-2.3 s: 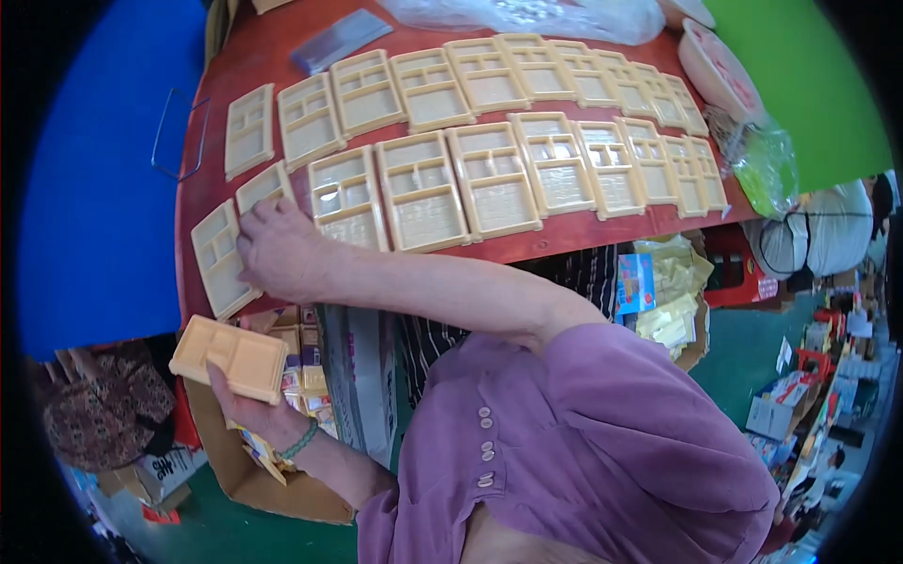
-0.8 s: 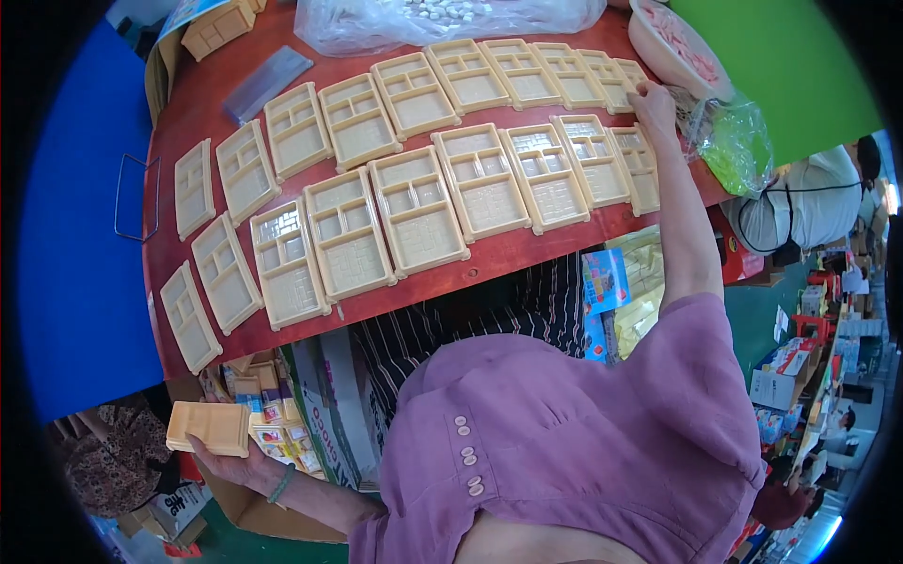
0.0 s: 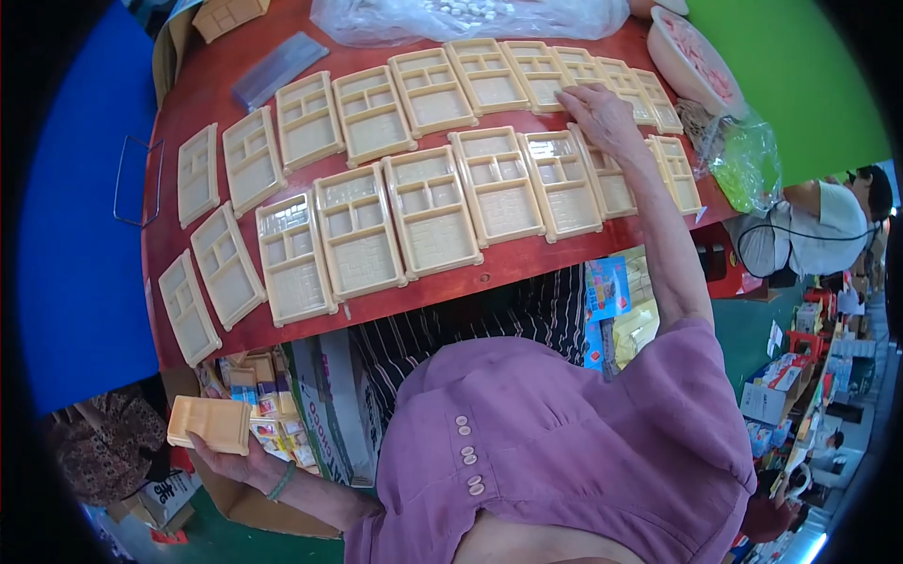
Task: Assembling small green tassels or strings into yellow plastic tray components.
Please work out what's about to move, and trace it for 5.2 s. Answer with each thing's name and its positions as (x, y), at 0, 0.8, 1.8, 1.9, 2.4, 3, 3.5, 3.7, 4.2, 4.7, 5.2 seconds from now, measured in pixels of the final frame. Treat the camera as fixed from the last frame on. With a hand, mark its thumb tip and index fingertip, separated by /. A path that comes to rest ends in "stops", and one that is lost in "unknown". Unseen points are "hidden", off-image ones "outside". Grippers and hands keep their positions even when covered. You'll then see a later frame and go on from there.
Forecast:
small stack of yellow plastic trays: (209, 423) (218, 430) (222, 431) (217, 431) (207, 396) (210, 409) (358, 383) (393, 368) (395, 362) stops
left hand: (189, 430)/(194, 403) (200, 439)/(200, 412) (208, 446)/(203, 412) (206, 447)/(198, 410) (204, 420)/(195, 383) (200, 433)/(184, 374) (353, 405)/(361, 353) (387, 377)/(396, 353) (395, 368)/(406, 349) (398, 371)/(408, 350) (402, 368)/(413, 350)
right hand: (564, 100)/(567, 93) (470, 114)/(471, 103) (290, 159)/(295, 123) (272, 170)/(272, 133) (262, 188)/(271, 160) (658, 185)/(659, 172) (673, 199)/(684, 189) (638, 204)/(646, 185) (588, 222)/(592, 200) (471, 279)/(474, 228) (473, 272)/(473, 228)

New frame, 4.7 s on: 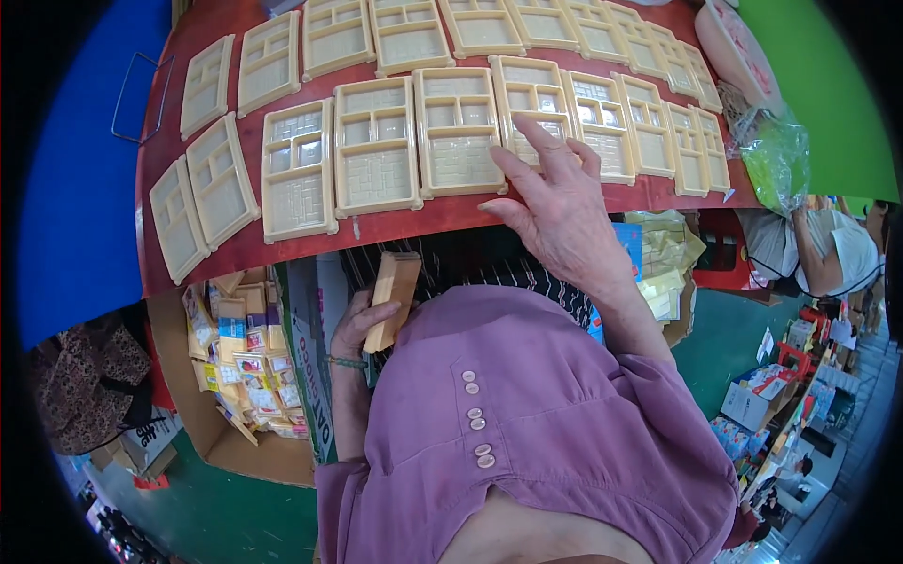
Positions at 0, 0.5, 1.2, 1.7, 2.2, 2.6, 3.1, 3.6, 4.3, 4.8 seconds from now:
small stack of yellow plastic trays: (392, 299) (395, 296) (394, 299) (224, 361) (167, 250) (180, 247) (179, 264) (188, 247) (181, 226) (210, 274)
yellow plastic compartment tray: (179, 220) (179, 220) (179, 220) (179, 220) (156, 214) (173, 195) (171, 199) (177, 192) (182, 172) (185, 196)
yellow plastic compartment tray: (223, 182) (223, 182) (223, 182) (216, 187) (221, 185) (225, 190) (223, 202) (232, 189) (229, 162) (233, 166)
left hand: (395, 306)/(407, 287) (400, 303)/(413, 287) (406, 302)/(411, 281) (234, 396)/(222, 319) (173, 245)/(180, 212) (193, 244)/(194, 206) (195, 265)/(190, 218) (208, 246)/(199, 202) (197, 224)/(199, 198) (219, 315)/(201, 224)
right hand: (493, 206)/(503, 152) (494, 201)/(501, 154) (331, 254)/(329, 196) (242, 232)/(241, 194) (248, 239)/(248, 198) (259, 246)/(251, 210) (258, 259)/(245, 235) (274, 245)/(255, 218) (267, 217)/(264, 195) (359, 239)/(350, 165)

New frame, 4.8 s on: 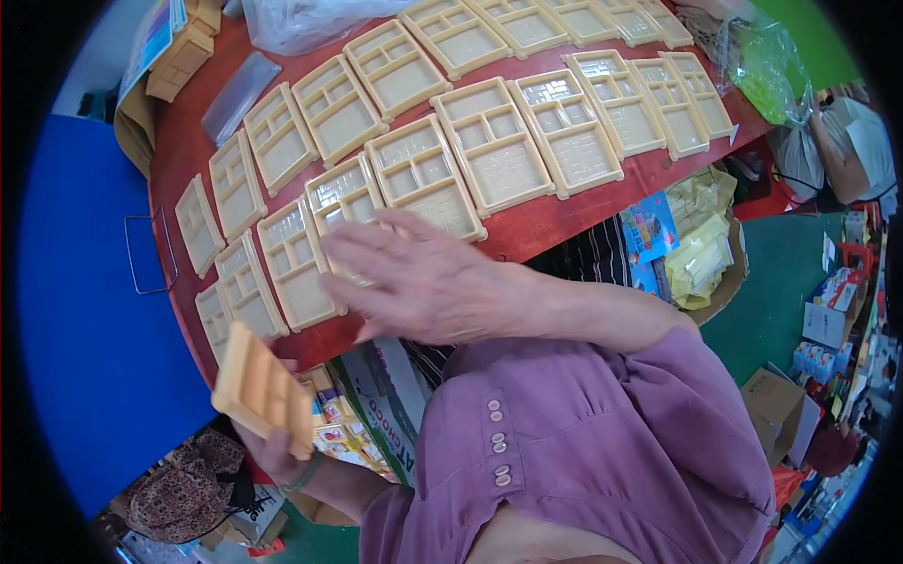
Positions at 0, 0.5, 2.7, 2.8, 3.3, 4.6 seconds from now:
small stack of yellow plastic trays: (264, 391) (466, 325) (570, 246) (521, 213) (183, 111) (213, 49)
left hand: (280, 424)/(243, 350) (465, 396)/(462, 277) (579, 312)/(570, 236) (487, 270)/(470, 217) (161, 120)/(169, 115) (227, 24)/(235, 59)
right hand: (366, 336)/(330, 285) (461, 155)/(471, 121) (595, 190)/(579, 173) (556, 169)/(530, 129) (627, 140)/(601, 111) (833, 68)/(815, 66)

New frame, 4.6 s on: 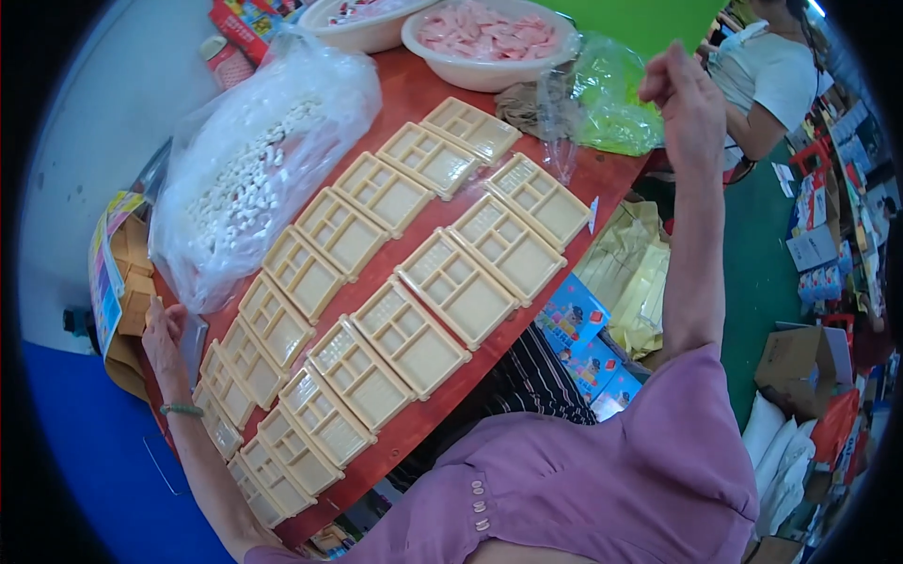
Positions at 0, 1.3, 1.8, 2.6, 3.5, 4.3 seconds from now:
small stack of yellow plastic trays: (155, 313) (160, 332) stops
clear plastic bag of green pieces: (610, 96) (623, 98) (614, 113) (616, 104) (617, 105) (623, 119)
bunch of thin green sticks: hidden hidden hidden hidden (669, 109) (686, 87)
left hand: (155, 297)/(174, 323) (314, 325)/(316, 316) (332, 344)/(334, 337) (343, 390)/(344, 385) (569, 311)/(583, 318) (661, 227)/(669, 237)
right hand: (668, 54)/(646, 70) (617, 93)/(607, 73) (610, 100)/(609, 103) (650, 89)/(637, 75) (662, 99)/(658, 97) (678, 98)/(676, 98)

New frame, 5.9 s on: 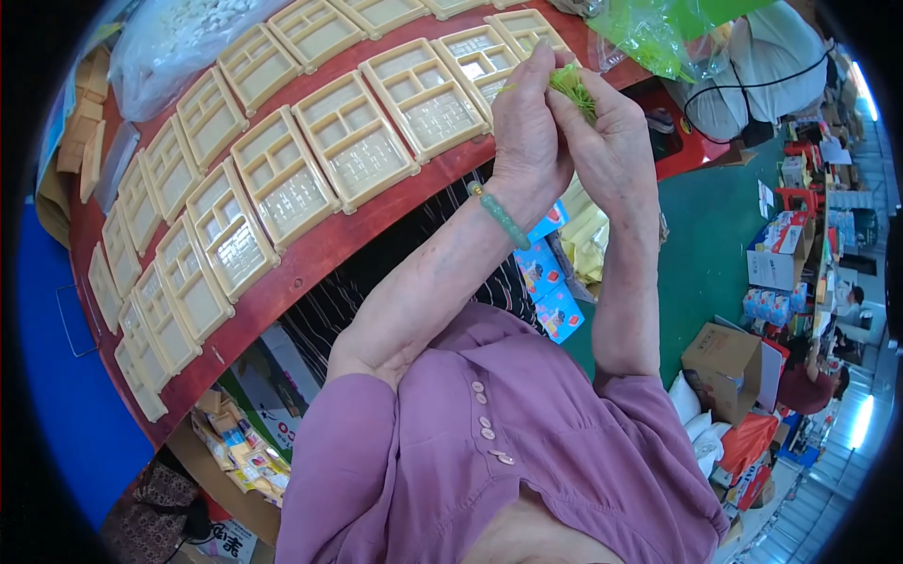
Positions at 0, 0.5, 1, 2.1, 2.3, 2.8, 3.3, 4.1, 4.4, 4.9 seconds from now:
bunch of thin green sticks: (570, 90) (555, 91) (543, 88) (533, 130) (533, 134) (557, 150) (565, 157) (564, 181) (562, 187) (543, 205)
left hand: (537, 48)/(565, 59) (528, 52)/(555, 60) (517, 45)/(551, 51) (514, 79)/(549, 80) (517, 87)/(552, 87) (537, 106)/(575, 108) (540, 109)/(575, 118) (551, 135)/(579, 146) (547, 134)/(579, 144) (538, 152)/(565, 164)
right hand: (554, 96)/(549, 86) (549, 88)/(545, 71) (557, 81)/(545, 71) (537, 89)/(536, 83) (534, 93)/(534, 87) (598, 84)/(567, 91) (621, 76)/(585, 81) (621, 59)/(588, 65) (598, 64)/(568, 75) (576, 23)/(562, 20)

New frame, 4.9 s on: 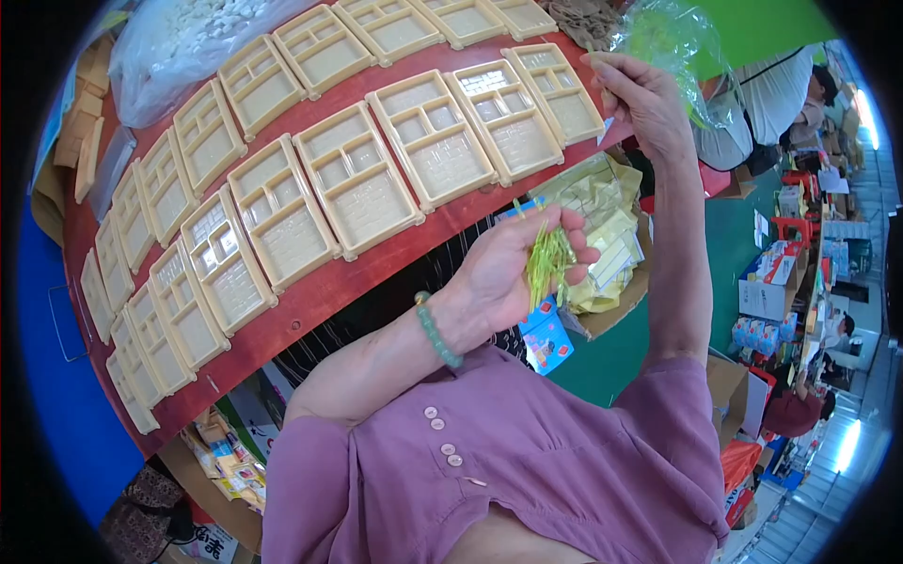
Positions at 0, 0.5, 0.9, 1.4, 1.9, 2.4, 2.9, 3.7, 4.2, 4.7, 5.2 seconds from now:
bunch of thin green sticks: (547, 261) (501, 288) (504, 295) (484, 294) (483, 310) (463, 310) (450, 314) (411, 330) (411, 334) (400, 350) (335, 342)
left hand: (548, 206)/(574, 220) (503, 234)/(534, 249) (508, 248)/(540, 260) (496, 245)/(529, 249) (495, 263)/(527, 261) (468, 261)/(504, 253) (457, 268)/(490, 250) (409, 276)/(453, 270) (410, 282)/(447, 260) (391, 296)/(435, 281) (296, 289)/(338, 269)
right hand: (600, 65)/(584, 59) (565, 56)/(554, 51) (557, 46)/(545, 39) (483, 69)/(481, 53) (509, 248)/(509, 240) (466, 62)/(466, 64) (460, 226)/(450, 210) (375, 95)/(379, 91) (381, 178)/(381, 159) (351, 200)/(350, 194) (255, 163)/(261, 143)

